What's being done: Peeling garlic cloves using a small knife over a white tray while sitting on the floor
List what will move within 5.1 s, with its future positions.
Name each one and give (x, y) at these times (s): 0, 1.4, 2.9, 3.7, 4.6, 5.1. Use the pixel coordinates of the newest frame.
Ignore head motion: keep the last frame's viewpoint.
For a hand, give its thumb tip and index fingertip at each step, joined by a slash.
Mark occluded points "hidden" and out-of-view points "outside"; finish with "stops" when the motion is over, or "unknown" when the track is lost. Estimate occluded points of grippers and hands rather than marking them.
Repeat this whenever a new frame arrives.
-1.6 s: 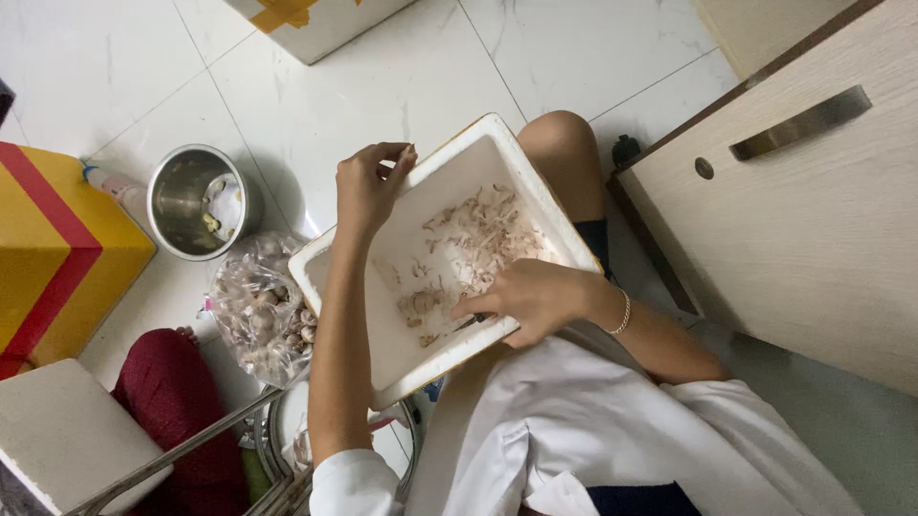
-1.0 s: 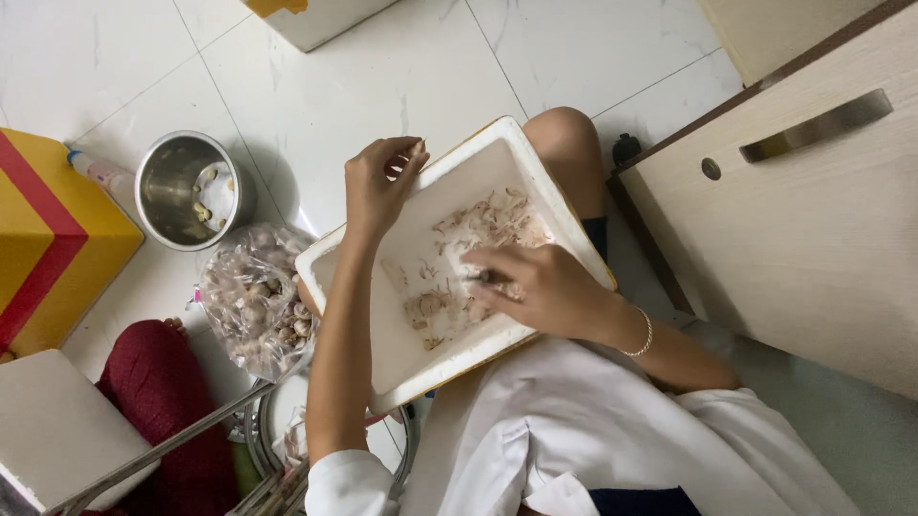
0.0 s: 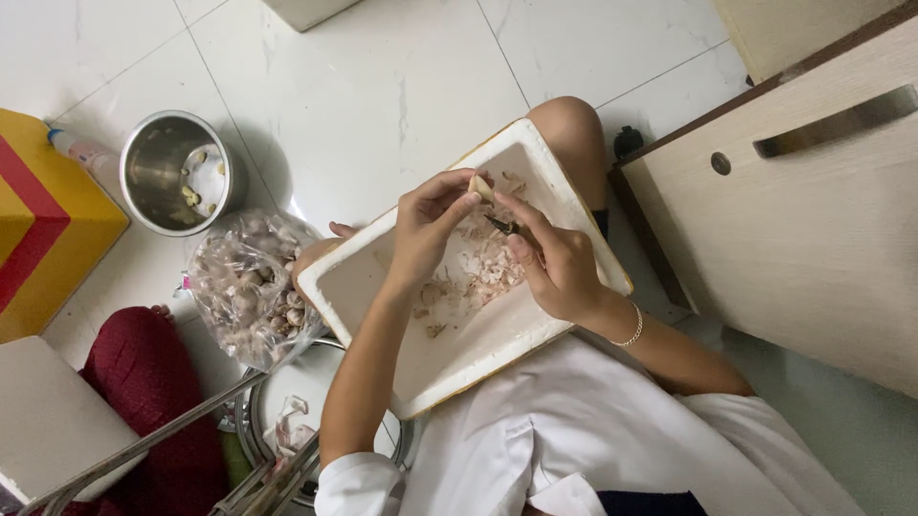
garlic clove: (480, 188) (484, 199) (480, 194) (481, 201) (486, 209) (488, 217)
small wooden-handled knife: (506, 226) (503, 227) (508, 225) (506, 233) (508, 237) (521, 215)
left hand: (482, 197)/(480, 175) (476, 195)/(486, 191) (475, 199)/(484, 190) (478, 205)/(489, 199) (478, 210)/(485, 207) (479, 212)/(488, 208)
right hand: (518, 236)/(500, 200) (523, 238)/(496, 217) (521, 235)/(497, 211) (519, 236)/(496, 225) (514, 241)/(494, 223) (535, 225)/(518, 209)

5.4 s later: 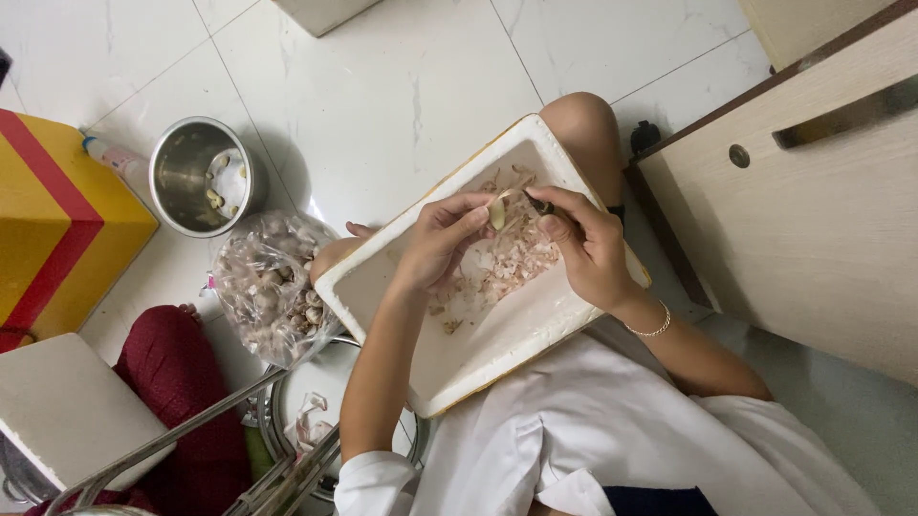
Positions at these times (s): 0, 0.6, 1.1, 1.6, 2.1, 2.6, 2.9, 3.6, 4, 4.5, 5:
garlic clove: (496, 214) (481, 198) (491, 213) (491, 215) (491, 214) (492, 208) (493, 213) (484, 224) (479, 235) (476, 249) (478, 254)
small wooden-handled knife: (542, 206) (547, 212) (520, 224) (519, 219) (521, 220) (537, 207) (529, 214) (524, 225) (524, 238) (522, 234) (522, 241)
left hand: (488, 211)/(498, 200) (474, 194)/(485, 183) (483, 200)/(493, 189) (482, 199)/(492, 191) (484, 198)/(495, 192) (479, 196)/(495, 194) (482, 197)/(498, 195) (475, 206)/(489, 221) (478, 214)/(479, 240) (485, 229)/(475, 256) (490, 232)/(480, 258)
right hand: (544, 211)/(529, 189) (551, 219)/(539, 193) (528, 232)/(519, 203) (532, 228)/(513, 202) (528, 226)/(504, 205) (545, 212)/(521, 190) (538, 221)/(515, 191) (533, 226)/(506, 210) (534, 237)/(503, 224) stops

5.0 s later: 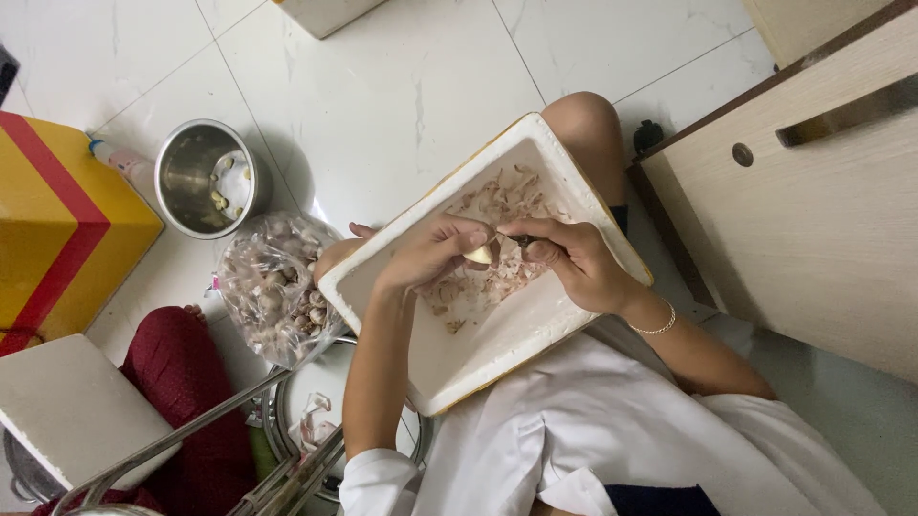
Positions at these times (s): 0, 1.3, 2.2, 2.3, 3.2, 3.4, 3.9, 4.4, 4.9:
garlic clove: (479, 254) (475, 210) (485, 225) (484, 225) (457, 206) (461, 209) (471, 211) (480, 218) (479, 216)
small wooden-handled knife: (524, 241) (518, 218) (549, 205) (546, 206) (517, 256) (527, 263) (519, 246) (539, 234) (540, 231)
left hand: (491, 232)/(481, 258) (482, 204)/(489, 216) (494, 226)/(493, 235) (492, 222)/(493, 233) (457, 206)/(480, 201) (471, 213)/(486, 200) (485, 221)/(486, 191) (500, 235)/(498, 204) (502, 231)/(498, 200)
right hand: (534, 238)/(506, 225) (533, 232)/(509, 215) (556, 208)/(534, 187) (555, 210)/(533, 190) (508, 263)/(495, 255) (507, 267)/(515, 267) (510, 253)/(499, 235) (519, 241)/(513, 233) (520, 239)/(511, 230)

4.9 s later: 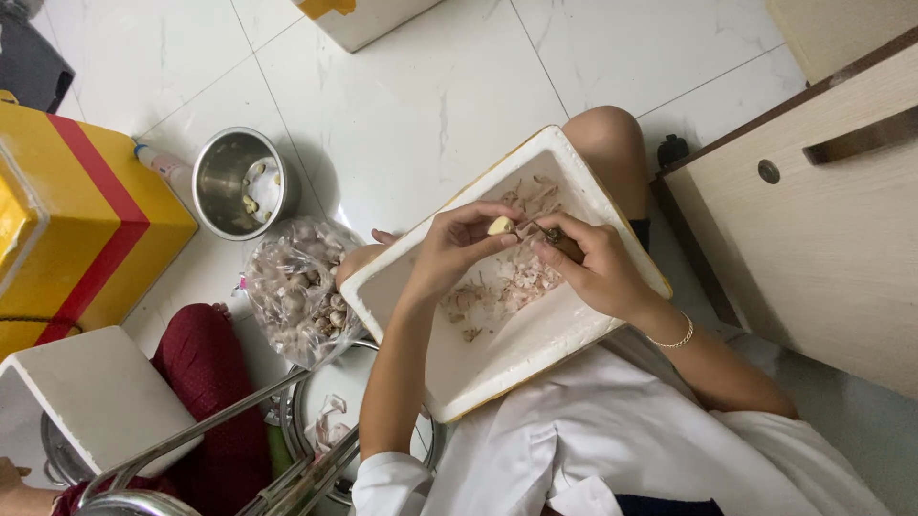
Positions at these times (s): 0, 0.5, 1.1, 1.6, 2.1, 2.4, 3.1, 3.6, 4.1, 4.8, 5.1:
small wooden-handled knife: (559, 241) (558, 240) (549, 232) (545, 233) (553, 225) (554, 241) (534, 245) (530, 248) (524, 249) stops
left hand: (521, 240)/(519, 210) (514, 243)/(513, 217) (521, 248)/(520, 222) (521, 250)/(523, 223) (517, 240)/(521, 209) (519, 248)/(510, 223) (500, 222)/(511, 221) (498, 213)/(516, 197) (491, 203)/(513, 200) (496, 196)/(521, 210) (498, 195)/(522, 211)
right hand: (540, 248)/(531, 240) (537, 246)/(527, 234) (552, 243)/(532, 200) (547, 242)/(530, 202) (551, 237)/(535, 206) (562, 252)/(539, 220) (543, 248)/(514, 226) (542, 256)/(517, 233) (535, 254)/(513, 232) (527, 254)/(496, 237) (528, 253)/(495, 234)

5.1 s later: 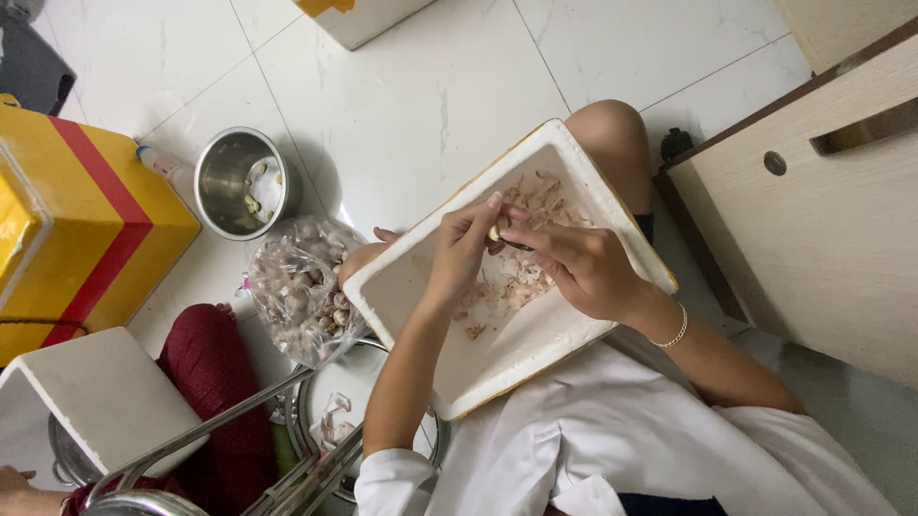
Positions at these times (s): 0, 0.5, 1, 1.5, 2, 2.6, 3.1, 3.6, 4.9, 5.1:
garlic clove: (495, 232) (493, 230) (495, 227) (499, 227) (508, 230) (495, 252) hidden hidden (516, 264) (514, 265)
small wooden-handled knife: (519, 245) (519, 244) (526, 236) (533, 228) (539, 220) (625, 243) (745, 465) hidden hidden hidden
left hand: (499, 191)/(523, 207) (498, 188)/(523, 206) (501, 188)/(524, 209) (500, 187)/(523, 206) (504, 196)/(531, 209) (502, 211)/(521, 227) (520, 229)/(536, 242) (527, 232)/(543, 245) stops
right hand: (529, 249)/(497, 230) (530, 245)/(493, 226) (532, 242)/(500, 225) (535, 241)/(503, 224) (551, 226)/(522, 205) (580, 243)/(565, 197) outside outside (844, 490)/(839, 462) (849, 493)/(845, 465)

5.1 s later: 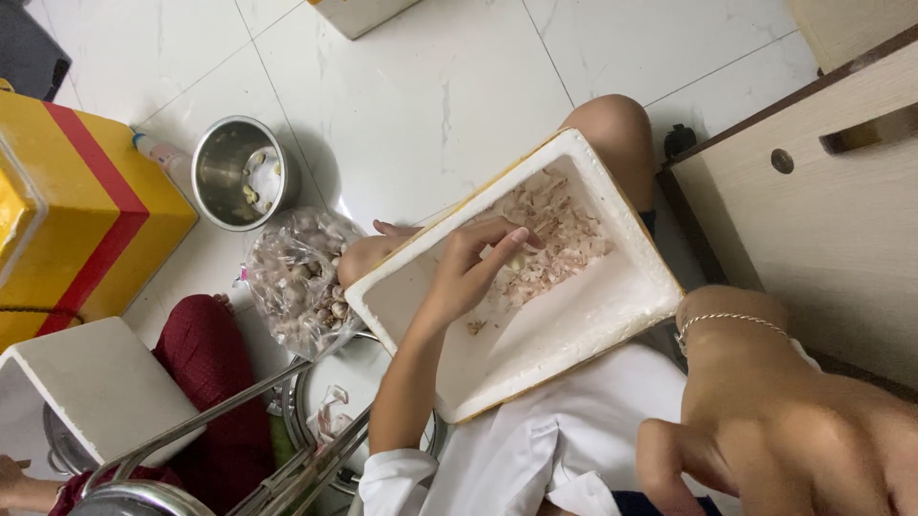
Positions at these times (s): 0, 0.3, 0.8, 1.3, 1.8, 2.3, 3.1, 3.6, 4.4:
white foam box with yellow tape: (514, 275) (514, 275) (514, 275) (514, 275) (514, 275) (514, 275) (515, 275) (545, 224) (420, 215)
garlic clove: (515, 261) hidden hidden hidden hidden hidden (394, 320) (360, 307) hidden
small wooden-handled knife: hidden hidden hidden hidden (744, 473) (668, 327) (599, 193) outside (510, 183)
left hand: (528, 234)/(542, 245) (529, 234)/(542, 247) (530, 237)/(543, 248) (532, 239)/(544, 251) (531, 237)/(546, 253) (527, 240)/(543, 254) (427, 326)/(436, 319) (344, 289)/(368, 305) (368, 304)/(389, 314)
right hand: (854, 497)/(848, 468) (893, 507)/(881, 475) outside/(890, 483) (877, 508)/(872, 471) outside/(886, 482) (850, 364)/(830, 400) (604, 201)/(585, 135) outside (491, 167)/(481, 136)

